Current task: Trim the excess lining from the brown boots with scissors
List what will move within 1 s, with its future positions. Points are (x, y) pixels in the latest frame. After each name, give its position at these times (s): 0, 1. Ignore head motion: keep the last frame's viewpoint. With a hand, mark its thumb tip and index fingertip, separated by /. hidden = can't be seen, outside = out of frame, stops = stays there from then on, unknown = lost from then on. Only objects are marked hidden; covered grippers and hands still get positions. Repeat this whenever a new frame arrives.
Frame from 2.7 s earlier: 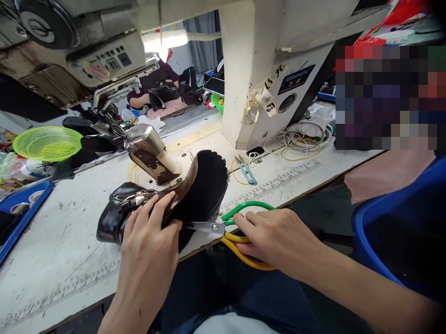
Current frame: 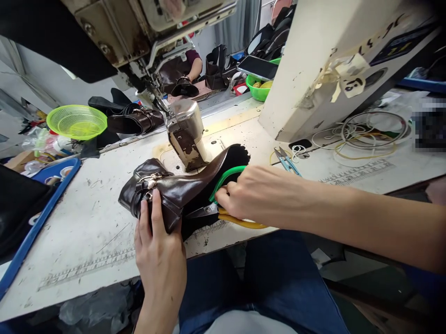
scissors with green and yellow handles: (222, 206) (222, 231)
right hand: (240, 188)/(240, 201) (231, 238)/(233, 230)

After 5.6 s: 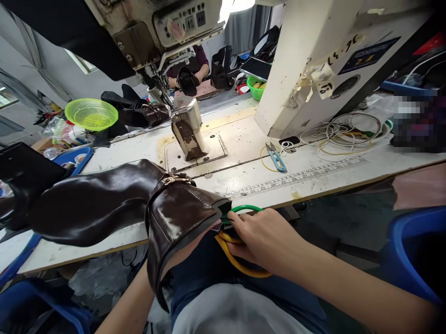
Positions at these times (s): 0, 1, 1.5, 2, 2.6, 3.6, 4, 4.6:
brown leather boot upper with buckle: (143, 204) (137, 191) (162, 160) (145, 180) (153, 160) (156, 159) stops
scissors with green and yellow handles: (229, 230) (213, 219) (220, 210) (220, 208) (222, 206) (196, 209) (199, 200) (198, 205)
left hand: (188, 204)/(197, 204) (142, 236)/(142, 253) (175, 181)/(160, 195) (160, 199)/(161, 198) (164, 183)/(169, 191) (155, 183)/(164, 192) (156, 188)/(163, 194) (158, 186)/(164, 192)
right hand: (231, 241)/(236, 230) (215, 224)/(225, 219) (228, 211)/(239, 216) (224, 210)/(236, 215) (224, 208)/(236, 216) (200, 213)/(209, 218) (199, 204)/(206, 209) (201, 208)/(206, 213)

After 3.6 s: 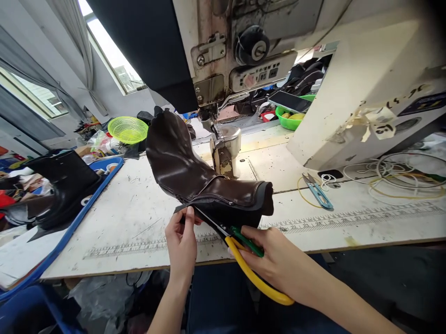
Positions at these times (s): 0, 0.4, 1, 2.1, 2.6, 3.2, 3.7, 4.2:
brown leather boot upper with buckle: (195, 181) (196, 185) (197, 182) (202, 181) (216, 180) (221, 312) (234, 278) (232, 271)
scissors with green and yellow handles: (235, 241) (238, 231) (236, 236) (269, 247) (285, 165) (239, 234) (264, 235) (310, 237)
left hand: (193, 206)/(199, 216) (193, 211)/(197, 218) (196, 209)/(199, 216) (200, 210)/(199, 212) (215, 187)/(215, 175) (194, 261)/(188, 270) (231, 234)/(242, 227) (240, 230)/(246, 235)
right hand: (239, 247)/(251, 256) (239, 237)/(245, 244) (240, 241)/(244, 247) (273, 258)/(280, 263) (282, 186)/(287, 171) (246, 243)/(251, 240) (275, 246)/(274, 240) (321, 235)/(319, 232)

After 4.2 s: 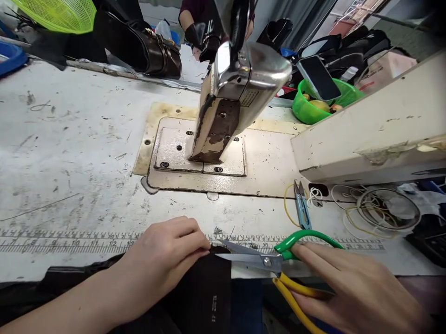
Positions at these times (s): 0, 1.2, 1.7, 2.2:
brown leather boot upper with buckle: (171, 311) (155, 326) outside outside
scissors with green and yellow handles: (282, 266) (273, 256) (260, 256) (248, 256)
left hand: (202, 248)/(207, 255) (197, 241)/(202, 253) (202, 246)/(203, 254) (205, 240)/(200, 242)
right hand: (298, 271)/(294, 264) (280, 257)/(292, 258) unknown

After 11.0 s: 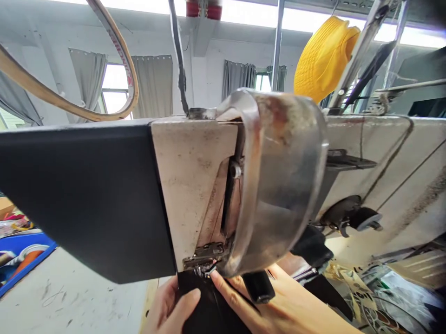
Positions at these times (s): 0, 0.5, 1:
right hand: (235, 304)/(215, 284) (235, 301)/(212, 282) (234, 295)/(212, 273)

